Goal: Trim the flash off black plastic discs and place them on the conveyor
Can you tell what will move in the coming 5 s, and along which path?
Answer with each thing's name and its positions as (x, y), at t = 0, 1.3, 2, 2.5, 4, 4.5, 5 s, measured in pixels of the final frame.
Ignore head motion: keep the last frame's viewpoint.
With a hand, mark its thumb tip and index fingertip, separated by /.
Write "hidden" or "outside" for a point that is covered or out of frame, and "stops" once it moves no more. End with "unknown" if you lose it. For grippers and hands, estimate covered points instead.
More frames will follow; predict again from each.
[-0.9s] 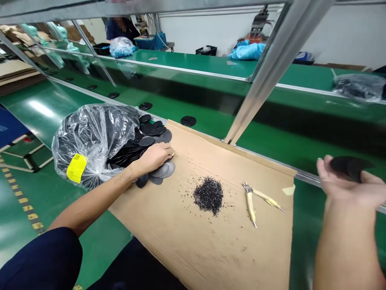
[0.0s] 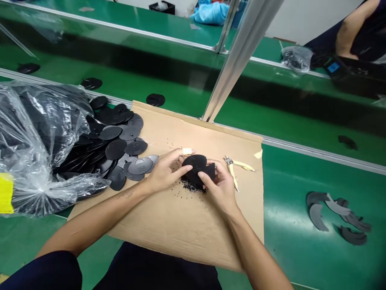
cream-handled flush cutters: (235, 168) (235, 168) (235, 168) (235, 168) (214, 183) (213, 182) (213, 179)
black plastic disc: (194, 168) (196, 181) (196, 183) (197, 183) (195, 174) stops
curved black plastic piece: (207, 171) (205, 181) (203, 183) (207, 182) hidden hidden hidden
left hand: (193, 165)/(195, 152) (198, 182)/(203, 171) (196, 184)/(202, 175) (198, 192)/(206, 173) (195, 177)/(202, 170) (196, 177)/(203, 171) (190, 176)/(202, 172)
right hand: (199, 170)/(201, 165) (200, 180)/(196, 177) (200, 181)/(195, 178) (201, 182)/(197, 180) (209, 180)/(209, 169) (209, 178)/(208, 169) (212, 174)/(210, 167)

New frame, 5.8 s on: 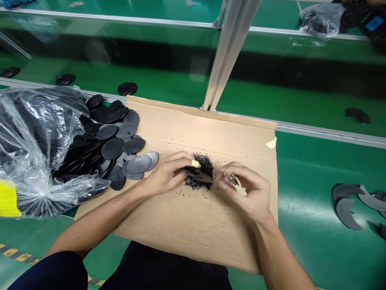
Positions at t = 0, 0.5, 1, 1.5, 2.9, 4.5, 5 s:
cream-handled flush cutters: (235, 184) (219, 179) (219, 179) (219, 180) (238, 158) (243, 165) (243, 165)
black plastic disc: (197, 172) (197, 177) (197, 178) (197, 179) (185, 121) (161, 94) (161, 94)
curved black plastic piece: (358, 115) (358, 115) (358, 115) (358, 115) (358, 115) (358, 115) (347, 120)
left hand: (186, 168)/(200, 167) (194, 176)/(201, 171) (194, 175)/(202, 171) (195, 176)/(202, 173) (175, 105)/(185, 112) unknown
right hand: (218, 178)/(216, 172) (219, 172)/(212, 165) (219, 172)/(214, 167) (218, 170)/(212, 169) (235, 155)/(238, 150) (334, 132)/(342, 126) unknown

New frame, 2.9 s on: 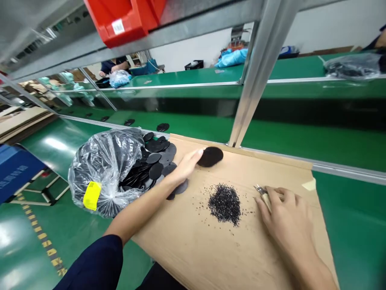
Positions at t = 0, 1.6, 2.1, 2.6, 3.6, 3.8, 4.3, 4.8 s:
cream-handled flush cutters: (264, 197) (272, 206) (272, 206) (272, 206) hidden hidden hidden hidden
black plastic disc: (210, 156) (191, 133) stops
black plastic disc: hidden hidden hidden (179, 177) (226, 179) (226, 179) (228, 175) (229, 184)
curved black plastic piece: outside outside outside (360, 177) (239, 178) (239, 177) (240, 177) (239, 185)
right hand: (260, 193)/(263, 188) outside unknown

